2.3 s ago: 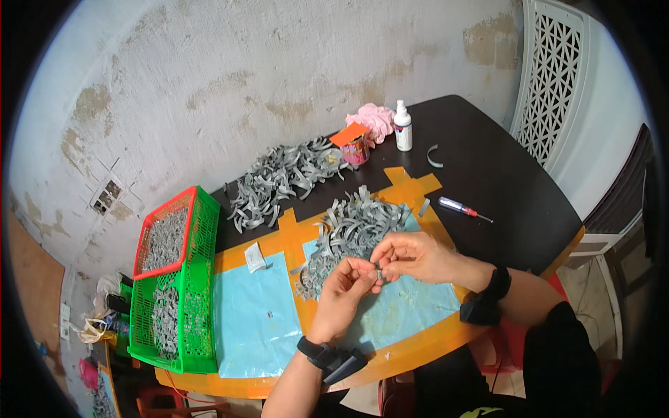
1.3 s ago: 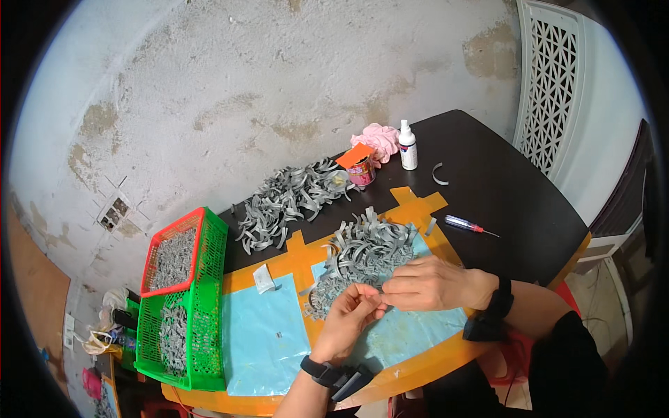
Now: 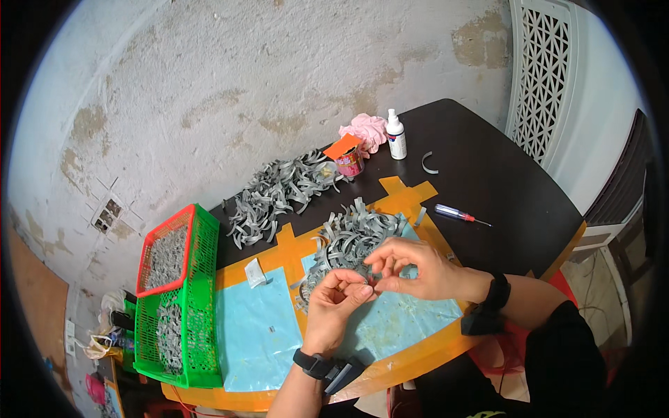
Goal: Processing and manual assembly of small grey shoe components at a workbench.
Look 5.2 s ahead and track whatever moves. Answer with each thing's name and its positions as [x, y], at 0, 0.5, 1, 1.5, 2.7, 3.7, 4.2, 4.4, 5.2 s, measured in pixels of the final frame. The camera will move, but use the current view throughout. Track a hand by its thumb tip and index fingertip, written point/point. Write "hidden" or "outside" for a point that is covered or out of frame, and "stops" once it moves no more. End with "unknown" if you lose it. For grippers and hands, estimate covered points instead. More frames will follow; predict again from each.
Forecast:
grey strap with small buckle: [372, 283] [377, 286] [371, 292] [374, 289] [378, 293] [377, 298] [378, 292] [375, 292] [372, 290]
left hand: [368, 288]/[363, 279] [373, 295]/[368, 283] [381, 298]/[371, 277] [379, 299]/[373, 281] [380, 300]/[375, 286] [384, 305]/[377, 290] [379, 299]/[371, 282] [370, 290]/[366, 276] [367, 284]/[365, 272]
right hand: [383, 288]/[383, 276] [386, 284]/[385, 281] [386, 289]/[384, 285] [386, 287]/[384, 273] [386, 291]/[381, 275] [384, 296]/[387, 284] [384, 296]/[388, 280] [382, 302]/[379, 283] [384, 293]/[382, 285]

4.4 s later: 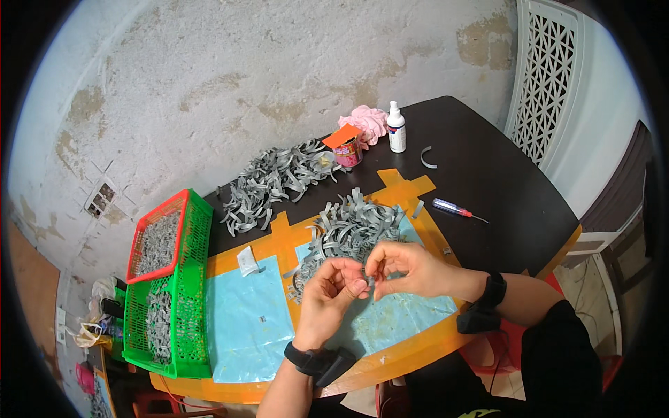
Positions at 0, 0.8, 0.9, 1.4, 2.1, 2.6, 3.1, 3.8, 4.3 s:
curved grey strap: hidden hidden hidden hidden hidden hidden hidden [370, 239] [362, 252]
left hand: [365, 281]/[361, 267] [363, 276]/[361, 263] [366, 277]/[362, 261] [371, 286]/[365, 265] [373, 288]/[362, 253] [365, 280]/[363, 258] [179, 275]/[171, 266] [349, 269]/[344, 246] [354, 268]/[351, 253]
right hand: [378, 294]/[375, 274] [380, 285]/[378, 277] [380, 284]/[380, 274] [382, 288]/[385, 279] [387, 290]/[388, 280] [386, 284]/[385, 275] [404, 229]/[402, 221] [389, 240]/[388, 237] [387, 245]/[381, 243]

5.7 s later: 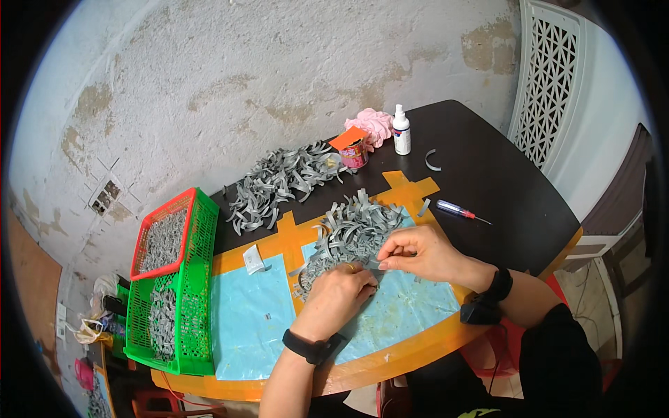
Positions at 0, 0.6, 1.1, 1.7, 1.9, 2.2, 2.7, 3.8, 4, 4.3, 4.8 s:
small metal buckle: hidden hidden [363, 269] [377, 276] [378, 279] [377, 276] [376, 266] [378, 275] [377, 273] [365, 264] [376, 270]
left hand: [372, 291]/[375, 283] [376, 297]/[378, 284] [362, 278]/[362, 261] [374, 286]/[375, 271] [373, 287]/[375, 274] [372, 285]/[373, 272] [374, 275]/[374, 260] [376, 285]/[376, 269] [376, 284]/[376, 269] [362, 270]/[363, 257] [370, 279]/[370, 264]
right hand: [387, 264]/[384, 258] [386, 266]/[382, 263] [390, 272]/[386, 272] [390, 275]/[384, 278] [390, 276]/[384, 277] [390, 275]/[387, 278] [388, 265]/[387, 270] [390, 269]/[389, 275] stops

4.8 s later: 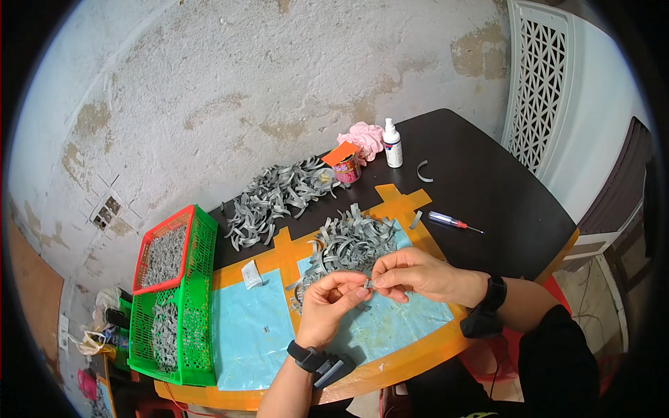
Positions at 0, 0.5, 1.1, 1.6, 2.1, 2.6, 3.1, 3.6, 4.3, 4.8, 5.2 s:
curved grey strap: [369, 283] [370, 289] [370, 292] [372, 296] [367, 286] [369, 287] [365, 283] [365, 288] [372, 296] stops
small metal buckle: [368, 283] [368, 289] [368, 292] [372, 296] [367, 286] [367, 287] [363, 282] [363, 288] [370, 296] stops
left hand: [363, 292]/[363, 277] [368, 298]/[367, 284] [367, 301]/[366, 287] [367, 303]/[373, 291] [369, 294]/[366, 280] [364, 287]/[357, 277] [363, 287]/[358, 285] [359, 288]/[360, 280] [365, 293]/[367, 287] stops
right hand: [380, 281]/[378, 288] [379, 288]/[379, 292] [380, 288]/[378, 290] [383, 291]/[380, 291] [377, 289]/[375, 284] [376, 294]/[370, 283] [378, 291]/[371, 281] [386, 296]/[374, 291] [386, 290]/[378, 292] stops

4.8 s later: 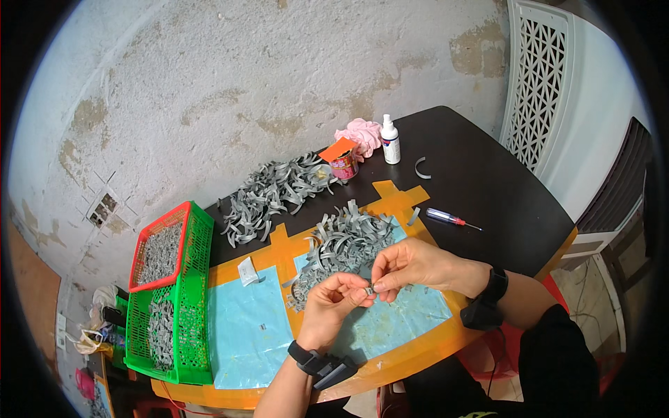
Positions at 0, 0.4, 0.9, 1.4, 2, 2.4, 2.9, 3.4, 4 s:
curved grey strap: [370, 291] [370, 290] [371, 291] [366, 287] [361, 282] [360, 279] [370, 293] [369, 287] [360, 282]
left hand: [365, 289]/[366, 284] [367, 289]/[368, 284] [366, 287]/[368, 283] [365, 287]/[368, 285] [361, 288]/[359, 269] [358, 283]/[358, 267] [373, 299]/[371, 290] [375, 300]/[373, 283] [365, 289]/[363, 275]
right hand: [381, 286]/[378, 284] [380, 289]/[378, 286] [379, 286]/[373, 284] [381, 287]/[377, 285] [377, 284]/[377, 279] [376, 285]/[374, 281] [379, 290]/[362, 281] [382, 288]/[378, 286] [376, 286]/[370, 285]

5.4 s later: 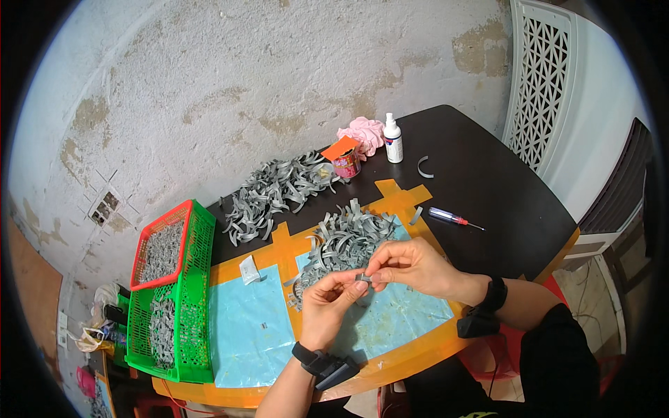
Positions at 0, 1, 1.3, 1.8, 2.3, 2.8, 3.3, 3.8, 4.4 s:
curved grey strap: [365, 278] [367, 280] [367, 280] [371, 281] [374, 282] [372, 282] [373, 289] stops
left hand: [365, 287]/[364, 274] [365, 288]/[363, 276] [365, 287]/[363, 276] [367, 289]/[367, 278] [370, 288]/[368, 278] [372, 290]/[369, 276] [373, 294]/[371, 281] stops
right hand: [378, 278]/[375, 273] [379, 279]/[376, 261] [379, 280]/[375, 260] [380, 279]/[376, 261] [380, 282]/[381, 262] [381, 281]/[382, 256] [382, 285]/[375, 256] [380, 290]/[377, 265] [380, 285]/[379, 267]

